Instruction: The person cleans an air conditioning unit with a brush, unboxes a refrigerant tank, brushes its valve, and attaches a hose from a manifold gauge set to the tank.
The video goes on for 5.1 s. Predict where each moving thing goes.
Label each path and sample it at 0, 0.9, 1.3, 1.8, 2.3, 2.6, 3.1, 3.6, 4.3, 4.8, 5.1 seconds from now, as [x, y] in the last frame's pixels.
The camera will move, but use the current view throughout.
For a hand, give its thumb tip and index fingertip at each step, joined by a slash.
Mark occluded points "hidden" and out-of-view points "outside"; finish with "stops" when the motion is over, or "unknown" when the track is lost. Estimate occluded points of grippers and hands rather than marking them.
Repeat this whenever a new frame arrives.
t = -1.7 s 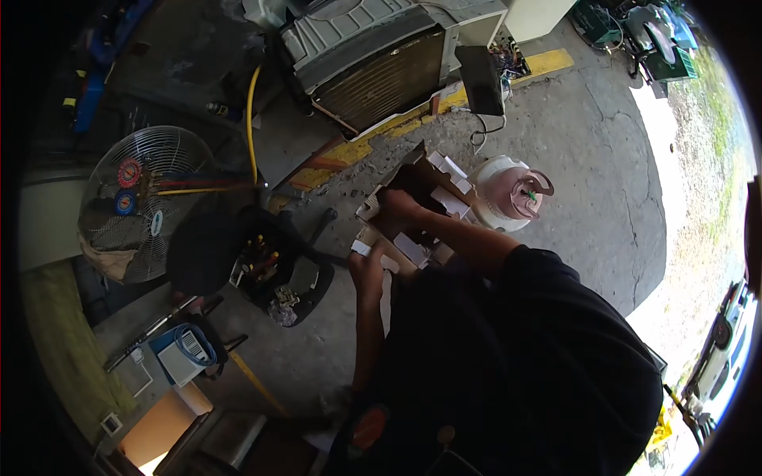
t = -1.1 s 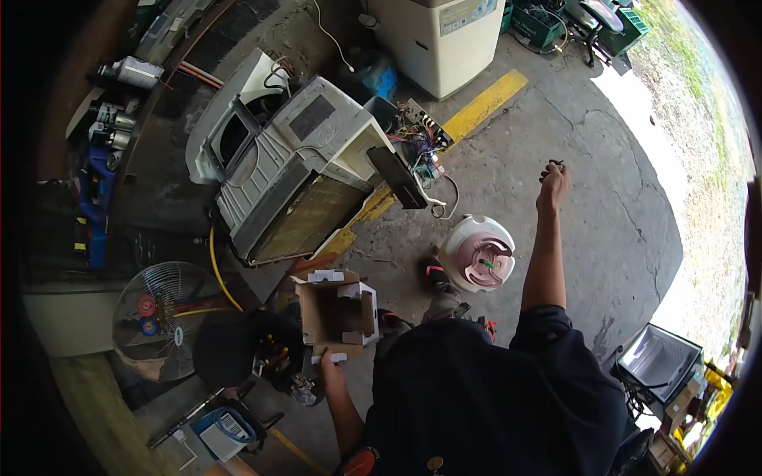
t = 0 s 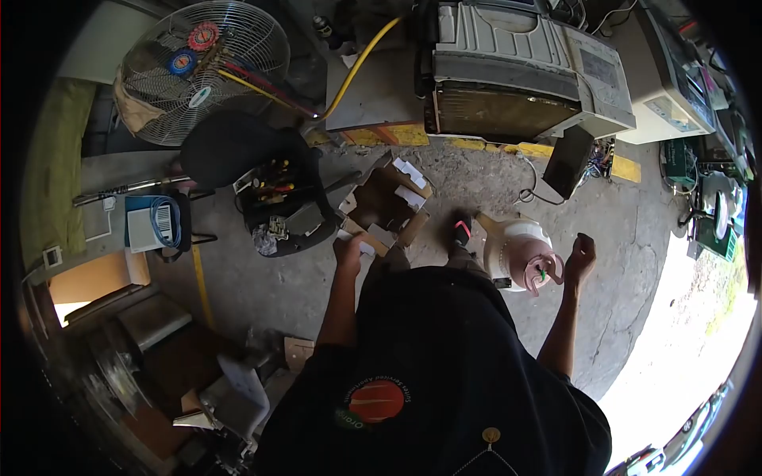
open cardboard box: [386, 205] [390, 212] [389, 216] [399, 221] [405, 180] [416, 150] stops
left hand: [364, 232]/[360, 228] [369, 226]/[369, 224] [358, 224]/[357, 220] [372, 223]/[368, 221] [386, 191]/[387, 192] [405, 158]/[407, 160] [386, 241]/[385, 241] [319, 246]/[321, 241] [364, 276]/[368, 275] [308, 239]/[314, 240] [289, 216]/[295, 216]
right hand: [579, 239]/[580, 233] [411, 190]/[428, 177] [396, 224]/[396, 218] [434, 235]/[445, 231] [438, 270]/[443, 270] [450, 278]/[453, 276] [474, 307]/[475, 313] [558, 287]/[559, 285] [495, 193]/[491, 191] [370, 173]/[374, 171] [374, 154]/[380, 153]

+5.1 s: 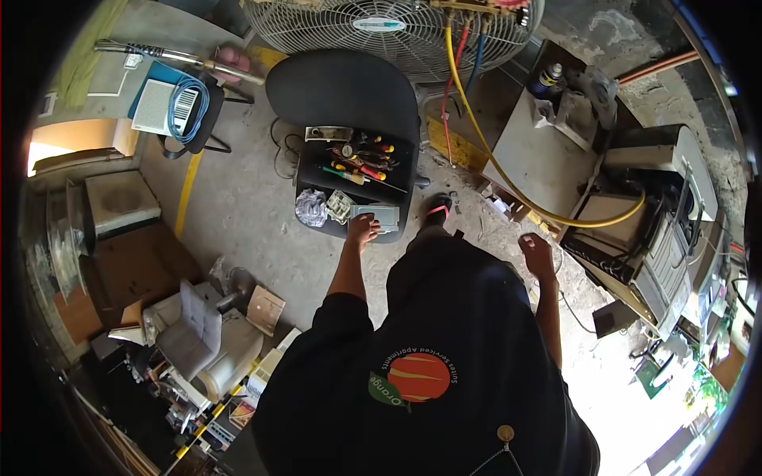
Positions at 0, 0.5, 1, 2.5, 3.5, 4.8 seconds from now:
green-handled paintbrush: [343, 175] [338, 174] [345, 190] [558, 370] [549, 384] [542, 392]
left hand: [373, 215]/[376, 215] [351, 167]/[351, 171] [346, 175]/[347, 178] [462, 297]/[458, 294] [468, 298]/[463, 296] [537, 358]/[529, 357]
right hand: [520, 241]/[521, 239] [548, 327]/[546, 330] [531, 347]/[526, 352] [556, 370]/[556, 366] [552, 385]/[549, 383] [545, 393]/[542, 390]

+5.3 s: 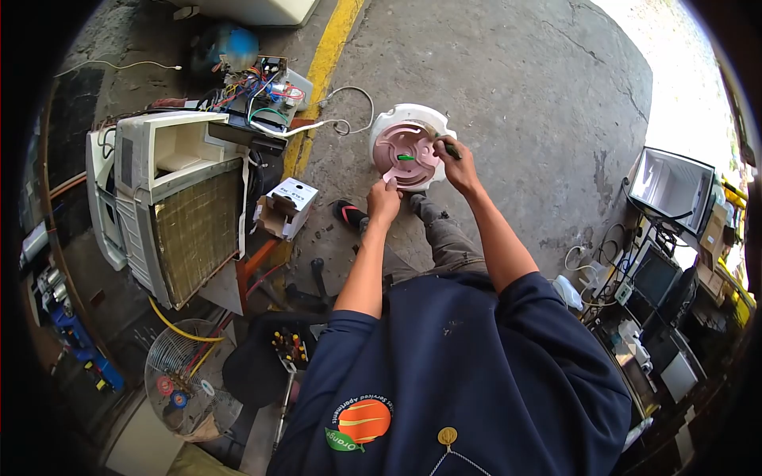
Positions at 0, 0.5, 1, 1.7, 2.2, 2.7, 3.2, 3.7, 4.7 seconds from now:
pink refrigerant tank: [405, 156] [406, 155] [403, 156] [397, 157] [388, 159] [384, 165] stops
green-handled paintbrush: [444, 144] [460, 149] [434, 147] [410, 178] [389, 179] [399, 143] [368, 161] [393, 167] [365, 177]
left hand: [393, 178]/[397, 186] [393, 177]/[398, 184] [393, 178]/[398, 187] [393, 179]/[397, 190] [370, 205]/[383, 211] [399, 178]/[403, 191] [400, 178]/[404, 189] [401, 182]/[402, 191] [399, 184]/[401, 189]
right hand: [439, 143]/[436, 145] [456, 143]/[448, 147] [432, 147]/[434, 147] [412, 187]/[416, 181] [386, 188]/[386, 180] [396, 137]/[402, 138] [377, 159]/[380, 158] [407, 182]/[409, 178] [375, 192]/[370, 183]

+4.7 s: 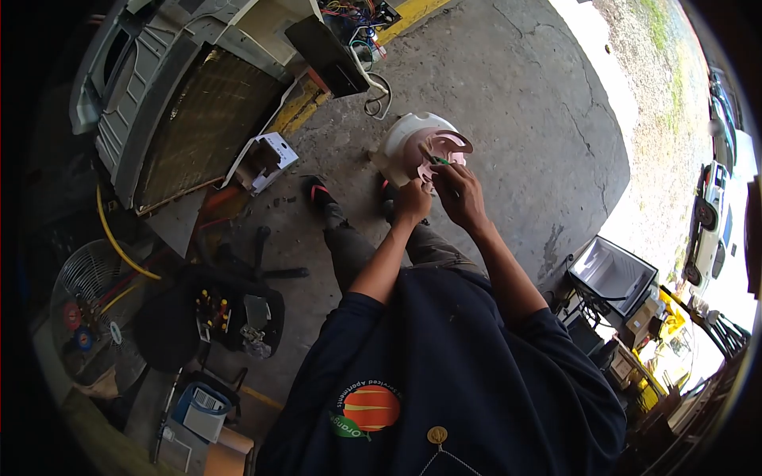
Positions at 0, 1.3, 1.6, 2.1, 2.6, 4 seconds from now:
pink refrigerant tank: [435, 156] [479, 183] [461, 188] [455, 188] [457, 186] [488, 159]
green-handled paintbrush: [433, 161] [489, 209] [477, 212] [449, 214] [386, 214] [521, 153]
left hand: [428, 182]/[423, 187] [468, 179]/[476, 149] [466, 173]/[476, 143] [463, 167]/[473, 140] [463, 165]/[474, 140] [447, 163]/[435, 158]
right hand: [437, 178]/[436, 168] [488, 218]/[489, 211] [474, 217]/[480, 212] [446, 228]/[451, 224] [384, 217]/[387, 209] [518, 158]/[516, 156]

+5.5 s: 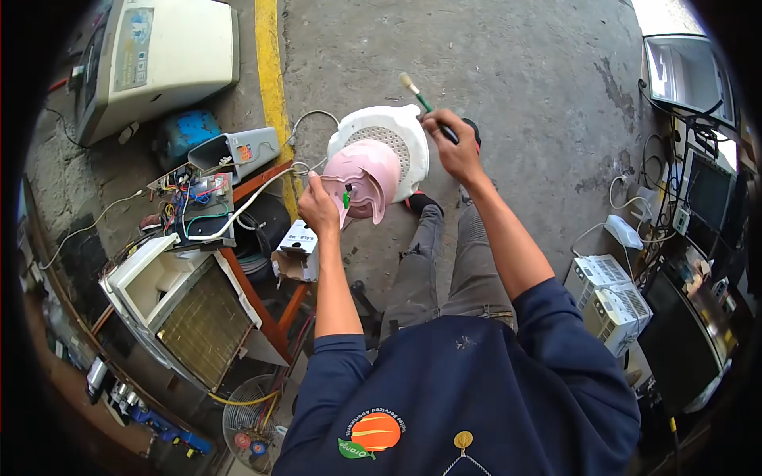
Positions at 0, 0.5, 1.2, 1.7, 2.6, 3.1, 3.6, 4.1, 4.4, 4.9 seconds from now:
pink refrigerant tank: [362, 178] [362, 179] [362, 182] [366, 167] [372, 169] [353, 168] [348, 173] [358, 179] [353, 182] [353, 229]
green-handled paintbrush: [426, 106] [444, 131] [418, 204] [406, 174] [417, 113] [424, 205] [415, 177] [400, 173] [471, 104] [564, 171]
left hand: [312, 172]/[326, 186] [312, 173]/[326, 186] [352, 161]/[347, 176] [349, 138]/[353, 138] [352, 138]/[359, 137] [393, 206]/[380, 196] [377, 201]/[367, 210] [379, 218]/[365, 226] [376, 217]/[362, 223] [394, 242]/[385, 243]
right hand: [427, 122]/[427, 122] [451, 140]/[451, 141] [415, 209]/[430, 211] [408, 170]/[419, 177] [419, 116]/[419, 121] [423, 190]/[442, 204] [428, 172]/[447, 185] [400, 166]/[417, 170] [470, 102]/[469, 111] [550, 163]/[560, 168]

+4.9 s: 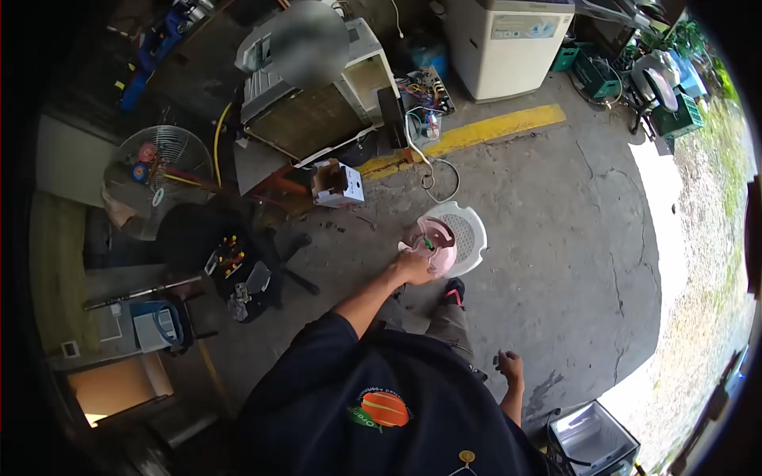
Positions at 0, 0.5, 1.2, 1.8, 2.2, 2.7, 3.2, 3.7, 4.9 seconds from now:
pink refrigerant tank: [431, 246] [328, 294] [233, 285] [222, 227] [218, 202] [209, 208] [203, 217] [201, 224] [195, 241]
green-handled paintbrush: [500, 361] [363, 106] [283, 65] [283, 65] [283, 65] [283, 65] [283, 65] [283, 65] hidden
left hand: [433, 277]/[424, 269] [330, 294]/[320, 290] [238, 285]/[235, 278] [233, 237]/[234, 236] [228, 215]/[227, 215] [220, 217]/[220, 220] [213, 222]/[214, 225] [212, 229]/[213, 232] [204, 240]/[207, 245]
right hand: [500, 351]/[498, 359] [355, 151]/[354, 142] [261, 241]/[262, 235] [241, 230]/[236, 223] [232, 211]/[231, 205] [220, 219]/[209, 207] [219, 219]/[213, 212] [212, 223]/[206, 217] [202, 238]/[197, 236]

